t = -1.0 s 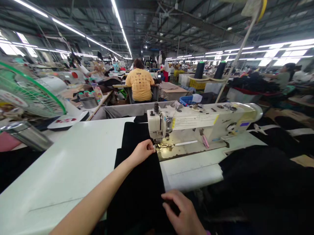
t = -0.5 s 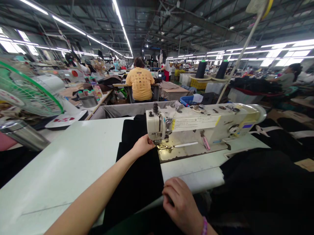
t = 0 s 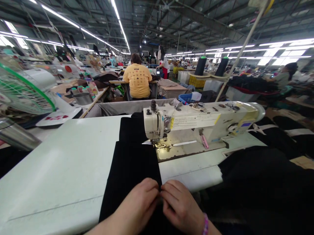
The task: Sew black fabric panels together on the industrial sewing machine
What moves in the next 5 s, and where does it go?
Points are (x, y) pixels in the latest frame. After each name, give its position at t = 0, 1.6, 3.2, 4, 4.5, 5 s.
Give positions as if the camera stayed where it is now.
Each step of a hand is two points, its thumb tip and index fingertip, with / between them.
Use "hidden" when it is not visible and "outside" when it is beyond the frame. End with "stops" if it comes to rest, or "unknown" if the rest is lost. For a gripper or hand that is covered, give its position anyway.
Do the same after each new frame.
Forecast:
black fabric panel: (132, 174) (131, 134) stops
black fabric panel: hidden (290, 194) hidden (141, 188) outside (145, 200)
black fabric panel: hidden hidden (241, 181) (268, 187) stops
left hand: (156, 189)/(159, 194) (153, 175)/(160, 167) unknown
right hand: (167, 199)/(158, 199) outside (260, 176)/(249, 166) (179, 148)/(177, 147) unknown

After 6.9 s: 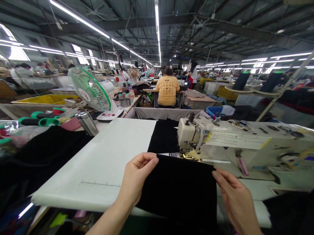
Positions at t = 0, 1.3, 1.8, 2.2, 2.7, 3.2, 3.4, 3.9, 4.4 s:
black fabric panel: (179, 191) (182, 194) (181, 194) (166, 178) (166, 193) (168, 182) (168, 181) (168, 164) (166, 142)
left hand: (158, 159)/(156, 160) (157, 165)/(149, 158) (159, 164)/(150, 160) unknown
right hand: (213, 173)/(213, 170) (212, 169)/(212, 171) (211, 168)/(210, 165) (207, 193)/(210, 192) (198, 217)/(191, 212) (198, 208)/(191, 208) (199, 209)/(190, 207) (194, 194)/(186, 191) (187, 166)/(185, 169)

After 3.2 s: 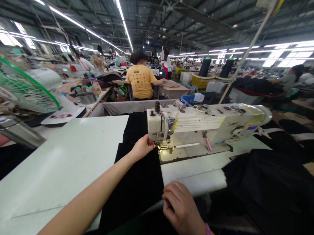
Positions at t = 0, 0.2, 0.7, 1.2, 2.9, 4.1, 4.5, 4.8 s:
black fabric panel: (137, 183) (137, 182) (135, 165) (134, 140) (124, 145) stops
left hand: (153, 146)/(152, 144) (153, 144)/(152, 141) (153, 191)/(162, 188) (152, 161)/(157, 160) outside unknown
right hand: (170, 198)/(162, 202) (170, 199)/(161, 201) (166, 186)/(158, 186) (160, 159)/(158, 162) unknown

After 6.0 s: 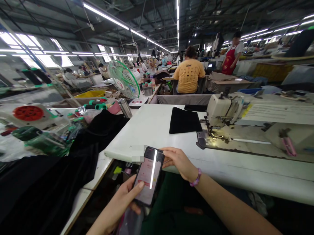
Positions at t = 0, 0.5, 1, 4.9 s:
left hand: (146, 181)/(149, 176) (149, 188)/(151, 178) (151, 185)/(151, 178) (210, 135)/(216, 127)
right hand: (161, 152)/(158, 155) (161, 153)/(156, 154) (158, 157)/(156, 152) outside

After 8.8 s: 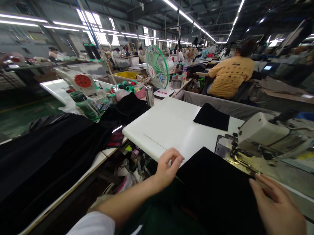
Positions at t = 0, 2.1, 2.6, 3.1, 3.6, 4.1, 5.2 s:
black fabric panel: (218, 193) (218, 182) (218, 182) (213, 179) (220, 184) (226, 180) (225, 176)

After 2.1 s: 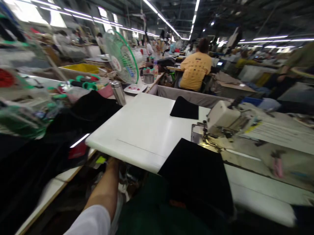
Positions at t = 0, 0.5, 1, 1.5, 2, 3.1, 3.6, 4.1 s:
black fabric panel: (197, 173) (197, 173) (193, 167) (199, 170) (203, 166) (202, 163) (201, 161) (190, 142)

